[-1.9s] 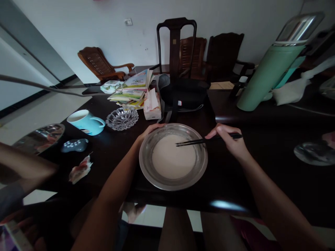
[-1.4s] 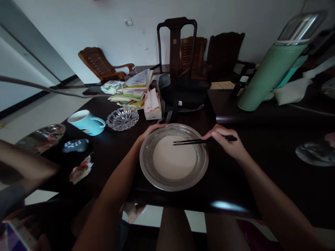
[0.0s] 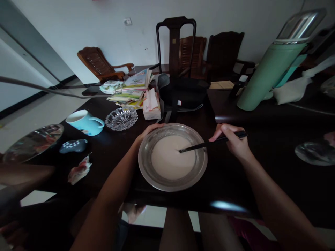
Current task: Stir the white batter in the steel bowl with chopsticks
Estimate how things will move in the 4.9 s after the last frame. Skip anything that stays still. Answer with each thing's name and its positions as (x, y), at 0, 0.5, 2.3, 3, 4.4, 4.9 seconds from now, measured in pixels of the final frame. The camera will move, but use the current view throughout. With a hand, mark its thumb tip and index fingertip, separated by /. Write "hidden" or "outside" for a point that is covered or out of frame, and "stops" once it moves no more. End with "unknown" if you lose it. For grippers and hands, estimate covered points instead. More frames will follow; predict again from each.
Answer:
pair of black chopsticks: (212, 142) (201, 143) (199, 144) (208, 140) (212, 143) (201, 144)
right hand: (220, 126)/(211, 140) (207, 134)/(200, 141) (206, 138)/(198, 142) (215, 130)/(206, 139) (218, 129)/(209, 141) (207, 136)/(199, 143)

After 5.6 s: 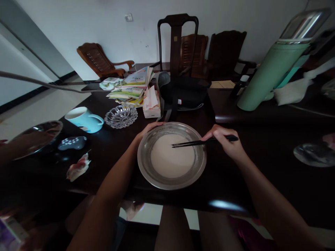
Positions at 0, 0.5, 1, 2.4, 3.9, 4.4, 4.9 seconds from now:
pair of black chopsticks: (205, 142) (197, 145) (194, 149) (210, 142) (196, 145) (194, 149) (200, 150)
right hand: (212, 132)/(203, 141) (203, 140)/(196, 144) (201, 142)/(194, 146) (216, 130)/(207, 142) (203, 139)/(196, 143) (202, 142)/(195, 146) (209, 137)/(200, 147)

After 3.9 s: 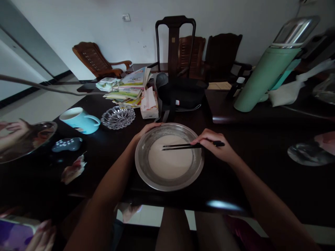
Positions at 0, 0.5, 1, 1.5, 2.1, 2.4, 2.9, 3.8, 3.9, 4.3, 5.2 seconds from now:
pair of black chopsticks: (194, 146) (192, 150) (198, 151) (204, 147) (201, 151) (200, 142) (197, 144) (201, 149) (194, 149) (206, 147) (196, 143)
right hand: (200, 140)/(194, 144) (199, 143)/(192, 147) (206, 138)/(198, 148) (212, 131)/(203, 145) (208, 135)/(199, 148) (206, 134)/(199, 141) (203, 137)/(196, 143) (208, 134)/(200, 146) (201, 140)/(195, 147) (213, 131)/(204, 144) (201, 137)/(194, 142)

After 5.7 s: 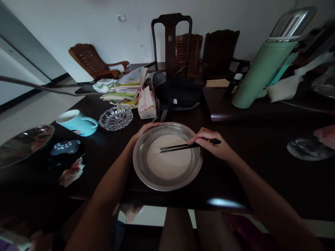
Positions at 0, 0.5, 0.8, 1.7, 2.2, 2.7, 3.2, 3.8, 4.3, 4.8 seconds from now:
pair of black chopsticks: (191, 146) (190, 147) (209, 142) (190, 147) (191, 150) (195, 148) (206, 145) (201, 148) (206, 145) (205, 143)
right hand: (196, 139)/(191, 144) (196, 140)/(190, 142) (215, 124)/(206, 134) (197, 140)/(191, 145) (198, 140)/(192, 147) (203, 135)/(195, 145) (213, 128)/(204, 142) (207, 132)/(199, 144) (212, 127)/(204, 142) (212, 127)/(202, 141)

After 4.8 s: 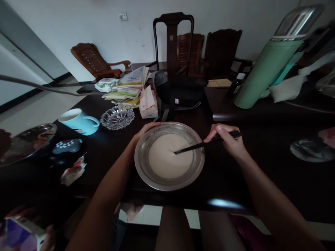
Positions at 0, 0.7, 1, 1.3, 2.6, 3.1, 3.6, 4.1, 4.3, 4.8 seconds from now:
pair of black chopsticks: (207, 143) (202, 148) (200, 140) (200, 149) (195, 142) (193, 145) (192, 149) (194, 151) (200, 141) (195, 144)
right hand: (214, 127)/(205, 141) (209, 132)/(201, 144) (206, 132)/(199, 139) (207, 134)/(199, 145) (201, 137)/(194, 141) (200, 138)/(193, 144) (200, 138)/(193, 146) (201, 140)/(195, 147) (206, 133)/(198, 140) (200, 138)/(194, 142)

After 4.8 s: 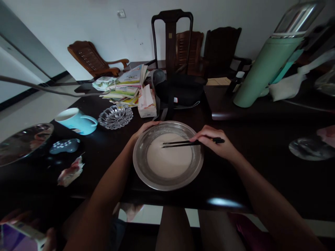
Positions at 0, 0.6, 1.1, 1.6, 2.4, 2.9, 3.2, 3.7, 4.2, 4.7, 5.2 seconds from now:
pair of black chopsticks: (194, 143) (195, 141) (190, 147) (193, 150) (201, 139) (192, 143) (204, 145) (204, 141) (196, 142) (188, 147) (187, 147)
left hand: (160, 124)/(166, 124) (160, 123)/(166, 124) (159, 123)/(165, 124) (160, 123)/(166, 124) (159, 123)/(167, 123) (159, 123)/(166, 124) (159, 123)/(166, 124) (159, 124)/(165, 123) (166, 168)/(177, 159) unknown
right hand: (199, 138)/(193, 142) (201, 135)/(194, 141) (197, 140)/(191, 145) (201, 138)/(194, 147) (207, 130)/(198, 138) (199, 137)/(192, 142) (212, 128)/(202, 141) (210, 127)/(201, 138) (202, 134)/(195, 140) (195, 142)/(188, 145) (195, 141)/(189, 145)

